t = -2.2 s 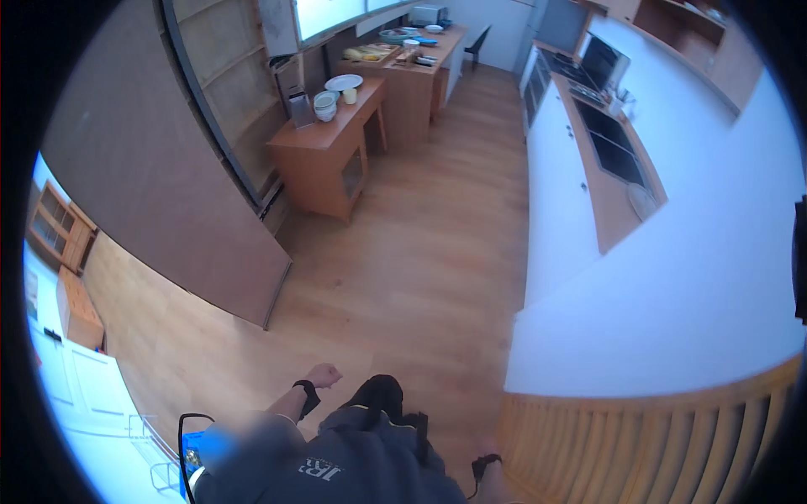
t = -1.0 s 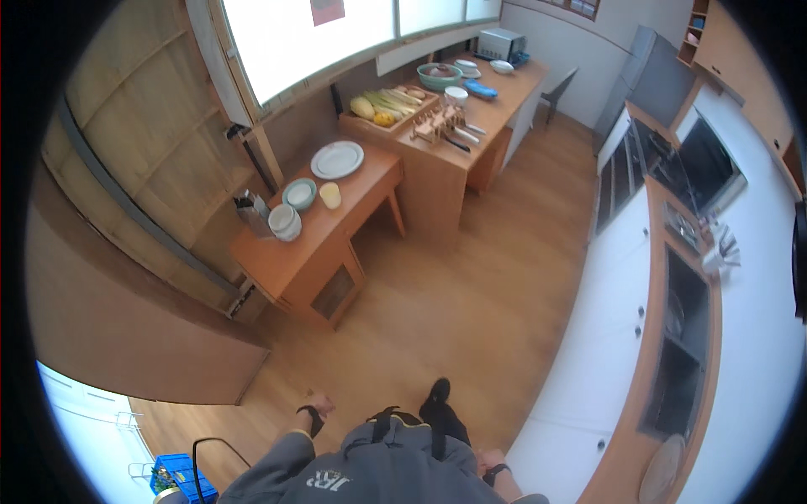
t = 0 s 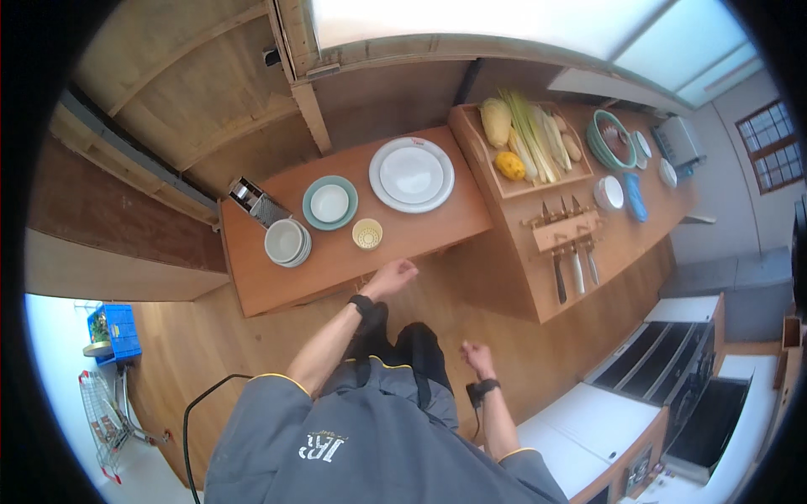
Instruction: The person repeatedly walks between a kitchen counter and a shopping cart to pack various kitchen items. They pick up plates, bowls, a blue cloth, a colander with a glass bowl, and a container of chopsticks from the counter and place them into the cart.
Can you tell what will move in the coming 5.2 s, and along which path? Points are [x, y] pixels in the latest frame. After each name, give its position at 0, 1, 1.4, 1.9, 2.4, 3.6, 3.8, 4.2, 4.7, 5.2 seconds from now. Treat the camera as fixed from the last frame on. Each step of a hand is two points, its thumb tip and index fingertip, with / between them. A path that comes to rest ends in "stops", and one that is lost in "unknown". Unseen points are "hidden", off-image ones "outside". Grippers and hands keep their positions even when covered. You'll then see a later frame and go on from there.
stack of large white plates: [411, 174] [408, 179] [423, 189] [369, 272] [202, 367] [104, 396] [101, 398] [94, 403] [82, 395] [91, 399]
left hand: [414, 271]/[411, 269] [407, 206]/[403, 204] [416, 219]/[416, 216] [337, 300]/[343, 299] [206, 396]/[209, 387] [113, 409]/[115, 404] [111, 410]/[113, 406] [104, 430]/[107, 428] [127, 450]/[130, 450] [149, 447]/[152, 447]
right hand: [463, 343]/[461, 348] [416, 149]/[417, 149] [439, 153]/[443, 157] [414, 220]/[418, 217] [207, 311]/[211, 308] [99, 367]/[104, 367] [96, 371]/[100, 371] [87, 382]/[91, 383] [74, 378]/[77, 378] [85, 385]/[87, 384]

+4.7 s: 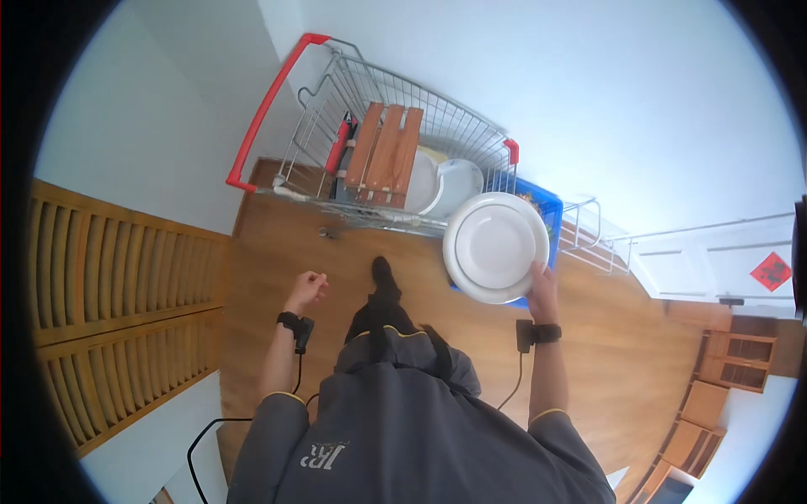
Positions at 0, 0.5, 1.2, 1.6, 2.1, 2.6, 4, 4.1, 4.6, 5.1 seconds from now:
stack of large white plates: [496, 247] [477, 193] [438, 192] [422, 195] [420, 199] [425, 195] hidden hidden hidden hidden
left hand: [326, 277]/[325, 283] [317, 325]/[317, 329] [374, 359]/[376, 368] [398, 384]/[402, 389] [411, 391]/[415, 395] [420, 384]/[426, 389] [392, 376]/[399, 379] [370, 379]/[379, 380] [340, 401]/[347, 395] [331, 446]/[336, 440]
right hand: [537, 263]/[529, 260] [510, 197]/[506, 197] [464, 186]/[461, 189] [441, 185]/[439, 189] [425, 186]/[426, 191] [427, 190]/[428, 194] [389, 224]/[383, 214] [355, 242]/[351, 233] [274, 311]/[274, 304] [219, 375]/[221, 369]

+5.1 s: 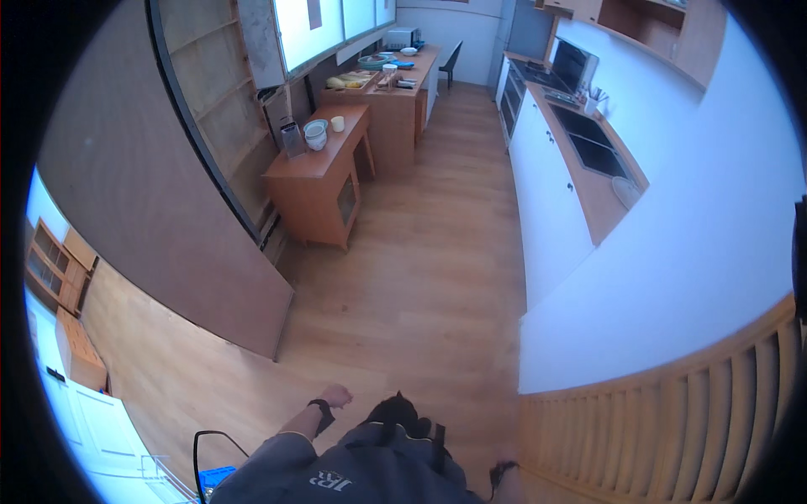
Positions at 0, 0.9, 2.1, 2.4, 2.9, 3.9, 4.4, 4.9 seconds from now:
left hand: [353, 398]/[349, 403] [425, 264]/[420, 275] [455, 156]/[453, 160] [467, 119]/[466, 123] [455, 97]/[455, 100] [409, 62]/[402, 68] [395, 61]/[388, 68] [393, 68]/[387, 72]
right hand: [497, 438]/[496, 443] [509, 364]/[509, 371] [531, 198]/[534, 202] [526, 174]/[528, 180] [506, 125]/[508, 128] [437, 68]/[437, 70] [398, 63]/[397, 69] [395, 62]/[394, 69]

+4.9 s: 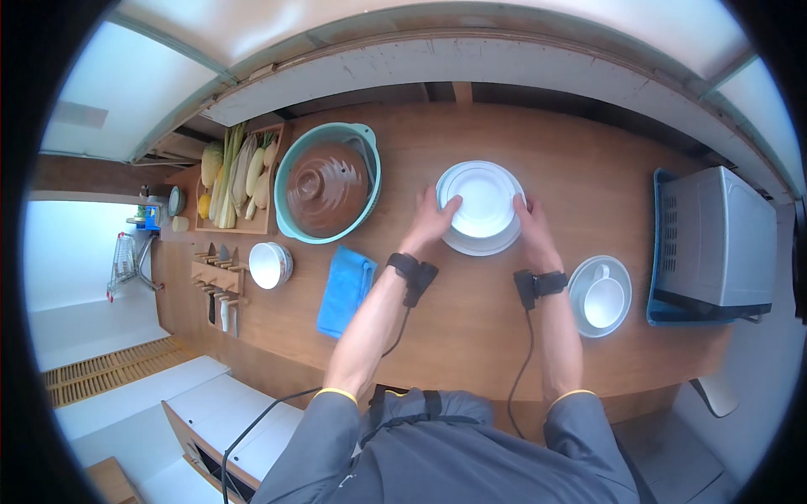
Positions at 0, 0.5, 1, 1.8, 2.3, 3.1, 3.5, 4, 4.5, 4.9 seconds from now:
stack of small plates and bowls: [479, 210] [473, 230] [446, 333] [250, 401] [201, 385] [156, 341] [141, 317] [125, 289] [117, 270] [111, 260]
small white plate: [480, 200] [472, 221] [445, 334] [241, 404] [194, 387] [151, 341] [137, 317] [121, 289] [114, 270] [109, 261]
left hand: [455, 199]/[437, 185] [458, 218]/[441, 206] [441, 321]/[429, 300] [249, 397]/[254, 384] [203, 386]/[206, 380] [157, 343]/[161, 339] [139, 318]/[142, 314] [125, 291]/[130, 292] [116, 271]/[120, 270] [113, 262]/[117, 264]
right hand: [517, 195]/[523, 195] [501, 209]/[501, 203] [482, 308]/[479, 300] [246, 385]/[249, 379] [197, 367]/[204, 358] [156, 327]/[161, 319] [144, 303]/[149, 297] [126, 280]/[130, 273] [119, 261]/[122, 255] [111, 254]/[114, 248]

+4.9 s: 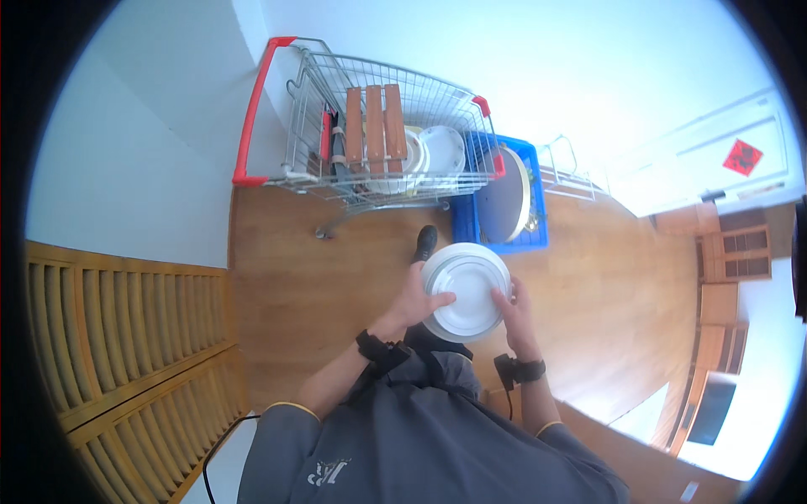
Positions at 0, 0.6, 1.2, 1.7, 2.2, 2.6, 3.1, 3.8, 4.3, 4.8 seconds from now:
stack of small plates and bowls: [464, 292] [466, 128] [452, 145] [448, 152] [445, 157] [444, 159] [444, 156] stops
small white plate: [468, 292] [467, 124] [450, 143] [446, 150] [442, 156] [442, 158] [441, 155] stops
left hand: [452, 297]/[430, 266] [458, 142]/[434, 149] [450, 162]/[438, 168] [445, 171]/[439, 175] [444, 178]/[436, 183] [443, 180]/[440, 184] [445, 173]/[438, 182] [443, 170]/[438, 181] [437, 177]/[433, 181] [388, 176]/[385, 179]
right hand: [494, 290]/[504, 276] [473, 126]/[476, 121] [452, 146]/[453, 137] [447, 153]/[448, 143] [443, 157]/[446, 147] [443, 159]/[446, 149] [443, 159]/[447, 149] [455, 164]/[460, 152] [455, 161]/[463, 159] [451, 162]/[457, 160]

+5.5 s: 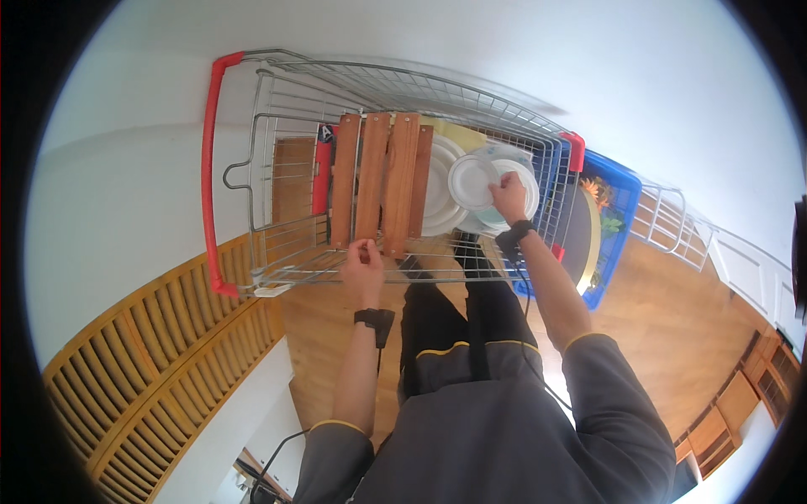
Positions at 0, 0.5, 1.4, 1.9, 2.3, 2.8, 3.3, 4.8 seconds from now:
stack of small plates and bowls: [514, 192] [514, 192] [514, 192] [514, 192] [514, 192] [498, 194] [502, 193] hidden
small white plate: [474, 181] [437, 179] [437, 180] [436, 178] [433, 184] [433, 184] [433, 184] hidden
left hand: [371, 243]/[367, 244] [377, 243]/[372, 254] [378, 242]/[376, 255] [379, 243]/[375, 256] [380, 243]/[377, 257] [380, 242]/[376, 257] [383, 241]/[380, 254] [397, 397]/[403, 394]
right hand: [491, 186]/[502, 182] [440, 190]/[447, 182] [440, 187]/[438, 183] [442, 185]/[441, 184] [454, 183]/[459, 178] [500, 200]/[516, 178] [508, 197]/[522, 173] [273, 362]/[270, 358]

